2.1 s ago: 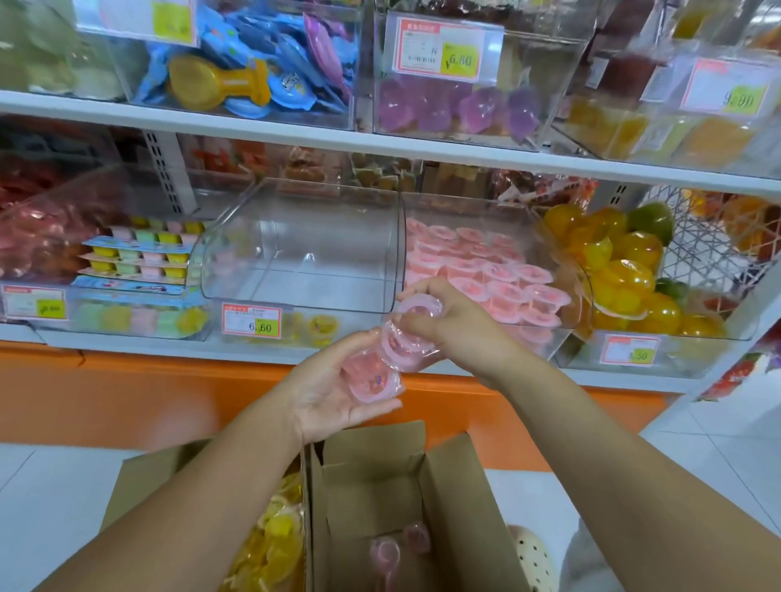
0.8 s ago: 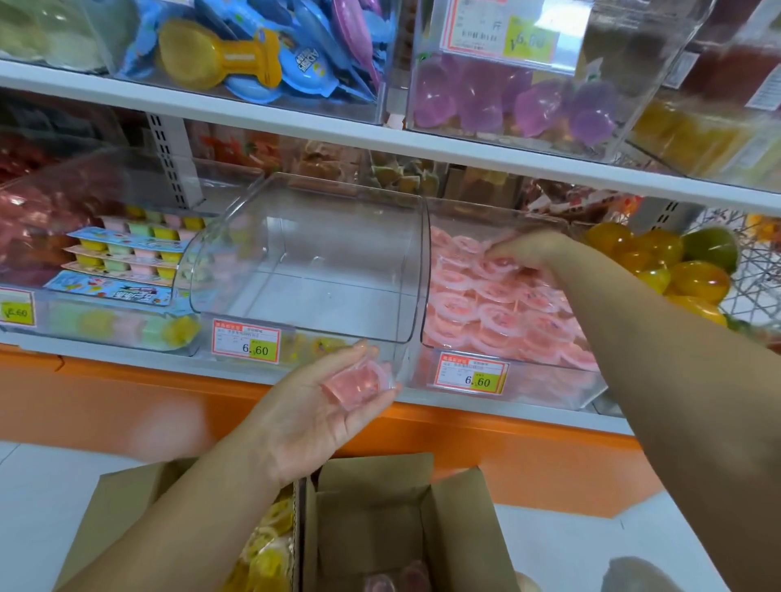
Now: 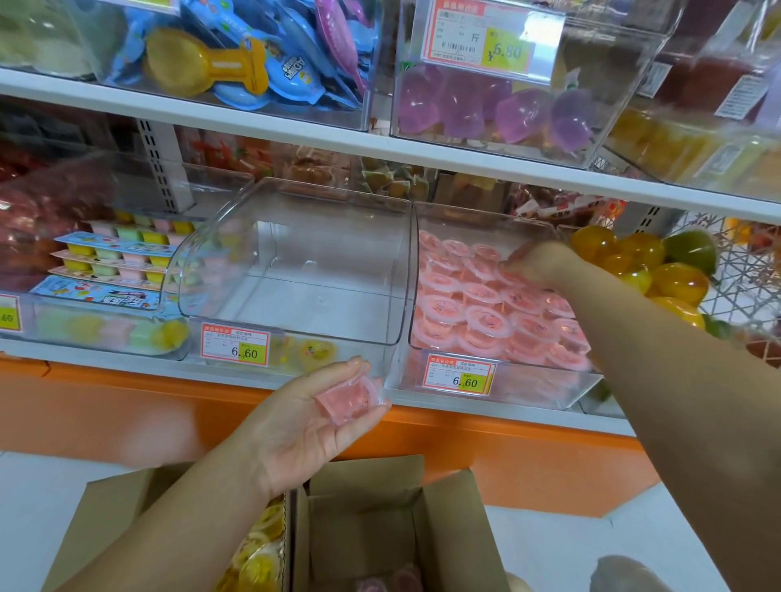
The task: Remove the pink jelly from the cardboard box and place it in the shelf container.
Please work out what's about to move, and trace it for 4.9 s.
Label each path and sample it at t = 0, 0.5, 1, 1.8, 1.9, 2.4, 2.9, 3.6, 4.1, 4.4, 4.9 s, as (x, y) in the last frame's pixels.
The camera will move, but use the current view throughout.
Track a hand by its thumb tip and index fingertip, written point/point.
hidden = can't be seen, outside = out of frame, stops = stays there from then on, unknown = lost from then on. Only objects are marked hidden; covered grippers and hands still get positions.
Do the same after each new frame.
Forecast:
pink jelly cup: (510, 271) (492, 262) (476, 264) hidden hidden hidden hidden hidden hidden hidden hidden
pink jelly cup: (349, 398) (351, 399) (351, 400) (388, 388) (394, 381) (416, 386) (431, 334) (551, 277) (548, 282) (548, 282) hidden
pink jelly cup: hidden hidden hidden hidden hidden hidden (392, 345) (398, 353) (405, 353) (414, 318) (447, 231)
left hand: (366, 371)/(378, 369) (365, 362)/(379, 368) (363, 363)/(376, 367) (388, 326)/(415, 358) (384, 310)/(417, 358) (399, 307)/(419, 334) (381, 299)/(396, 312) (403, 340)/(406, 332) (403, 350)/(412, 337) (413, 318)/(422, 298) (374, 316)/(375, 297)
right hand: (498, 261)/(513, 267) (486, 265)/(480, 263) (464, 262)/(455, 249) (478, 248)/(475, 263) (452, 279)/(462, 303) (433, 353)/(432, 342) (440, 318)/(440, 319) (580, 261)/(582, 261) (565, 254)/(545, 250) (432, 315)/(432, 322) (448, 221)/(464, 211)

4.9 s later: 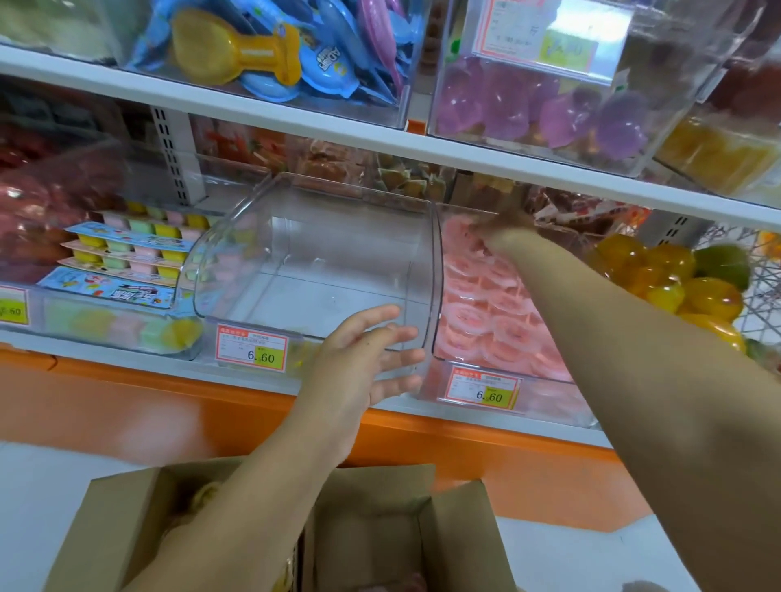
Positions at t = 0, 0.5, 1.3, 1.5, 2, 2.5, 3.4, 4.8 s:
pink jelly cup: (470, 234) (468, 252) hidden hidden hidden hidden hidden hidden
pink jelly cup: outside outside outside outside outside outside outside (518, 237)
pink jelly cup: outside outside outside outside outside outside outside (404, 300)
pink jelly cup: hidden hidden outside outside outside outside outside (390, 341)
left hand: (400, 324)/(400, 304) (401, 342)/(405, 323) (379, 553)/(378, 556) (362, 591)/outside (344, 582)/outside (347, 580)/outside (377, 569)/outside (409, 294)/(411, 293)
right hand: (472, 224)/(489, 215) (467, 242)/(477, 252) (435, 513)/(423, 541) (421, 572)/(418, 564) outside (373, 591)/outside (401, 567)/(388, 590) (536, 224)/(544, 231)

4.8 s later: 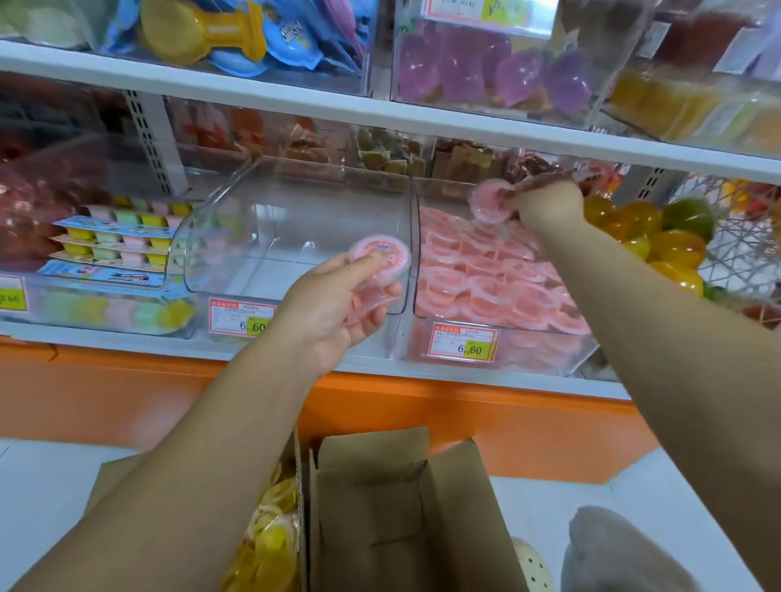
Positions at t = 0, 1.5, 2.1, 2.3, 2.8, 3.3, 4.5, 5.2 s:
pink jelly cup: (379, 258) (498, 195) (529, 229) hidden hidden hidden hidden hidden
pink jelly cup: (370, 297) (386, 276) (390, 273) (394, 267) (477, 218) (543, 232) hidden hidden
left hand: (385, 253)/(388, 254) (394, 251)/(395, 233) (387, 261)/(389, 243) (390, 251)/(392, 240) (385, 233)/(392, 233) (368, 245)/(375, 242) (363, 261)/(369, 259) (193, 471)/(221, 466)
right hand: (507, 188)/(516, 195) (509, 195)/(513, 193) (498, 214)/(509, 212) (475, 206)/(471, 206) (476, 208)/(474, 203) (540, 216)/(550, 211) (515, 197)/(507, 202) (373, 413)/(349, 417)

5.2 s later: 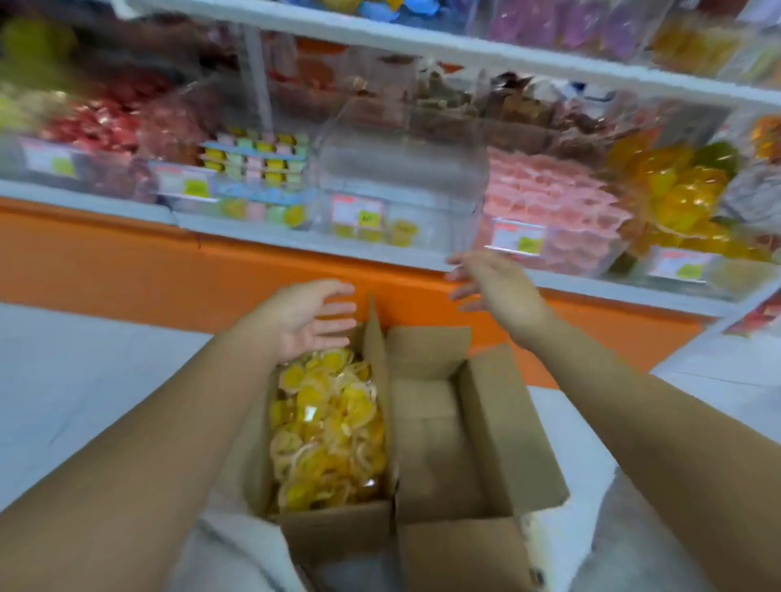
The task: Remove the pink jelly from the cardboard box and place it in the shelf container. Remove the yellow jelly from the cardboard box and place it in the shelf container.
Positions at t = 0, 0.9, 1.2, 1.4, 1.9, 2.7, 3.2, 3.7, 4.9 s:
yellow jelly cup: hidden hidden hidden hidden hidden hidden hidden (353, 407) (405, 221)
handful of yellow jelly cups: hidden hidden hidden hidden hidden (338, 430) (342, 434) (330, 401) (354, 238)
left hand: (347, 289)/(359, 293) (323, 390)/(318, 427) (331, 391)/(313, 426) (326, 391)/(306, 426) (326, 393)/(322, 424) (320, 393)/(321, 409) (326, 386)/(323, 416) (318, 359)/(340, 374) (355, 201)/(387, 236)
right hand: (465, 259)/(447, 263) (345, 379)/(362, 394) (341, 390)/(360, 392) (346, 382)/(363, 390) (343, 382)/(362, 399) (339, 390)/(349, 409) (335, 400)/(346, 408) (337, 365)/(333, 368) (401, 231)/(391, 208)

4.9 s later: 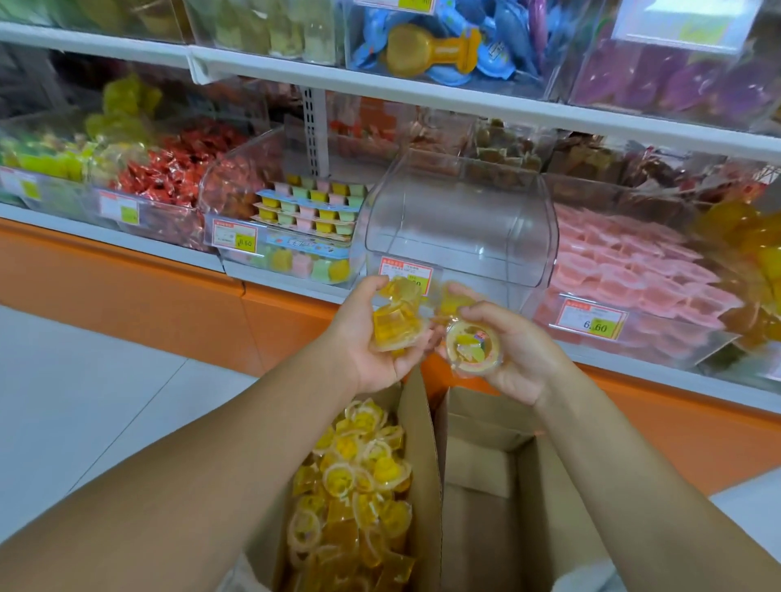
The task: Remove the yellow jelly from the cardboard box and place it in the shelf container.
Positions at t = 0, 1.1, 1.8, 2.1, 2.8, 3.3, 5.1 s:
yellow jelly cup: (456, 305) (491, 225) (490, 303) stops
yellow jelly cup: (472, 347) (533, 262) (512, 271) (511, 263) (402, 254) (398, 259) hidden
handful of yellow jelly cups: (397, 317) (394, 267) (370, 262) (374, 264) (340, 244) (338, 249) (368, 250)
left hand: (400, 277)/(434, 316) (404, 232)/(435, 263) (379, 224)/(403, 243) (382, 227)/(406, 246) (344, 205)/(376, 227) (346, 209)/(370, 236) (375, 249)/(385, 249)
right hand: (450, 317)/(440, 287) (495, 233)/(491, 227) (495, 293)/(492, 289) (481, 280)/(494, 278) (402, 250)/(402, 239) (402, 246)/(403, 245) (379, 258)/(357, 225)

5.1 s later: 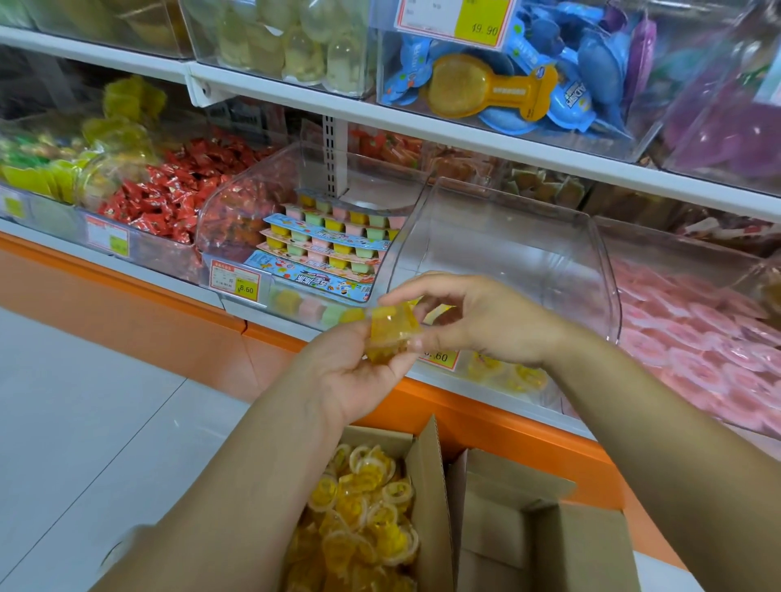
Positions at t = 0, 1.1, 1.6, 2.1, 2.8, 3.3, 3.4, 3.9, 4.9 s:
handful of yellow jelly cups: (390, 332) (415, 334) (541, 328) (532, 343) stops
yellow jelly cup: (395, 325) (494, 332) stops
handful of yellow jelly cups: hidden hidden hidden hidden (355, 555) (357, 548) (358, 549) (358, 550) (375, 524)
left hand: (398, 321)/(410, 317) (416, 316)/(433, 311) (403, 306)/(417, 309) (396, 323)/(409, 327) (334, 513)/(326, 522) (346, 499)/(331, 495) (349, 499)/(331, 494) (363, 493)/(358, 511) (357, 476)/(383, 502)
right hand: (405, 349)/(379, 306) (436, 304)/(435, 314) (539, 310)/(539, 311) (514, 292)/(512, 279) (401, 528)/(396, 543) (380, 508)/(393, 506) (381, 505)/(387, 508) (382, 509)/(385, 515) (414, 487)/(403, 478)

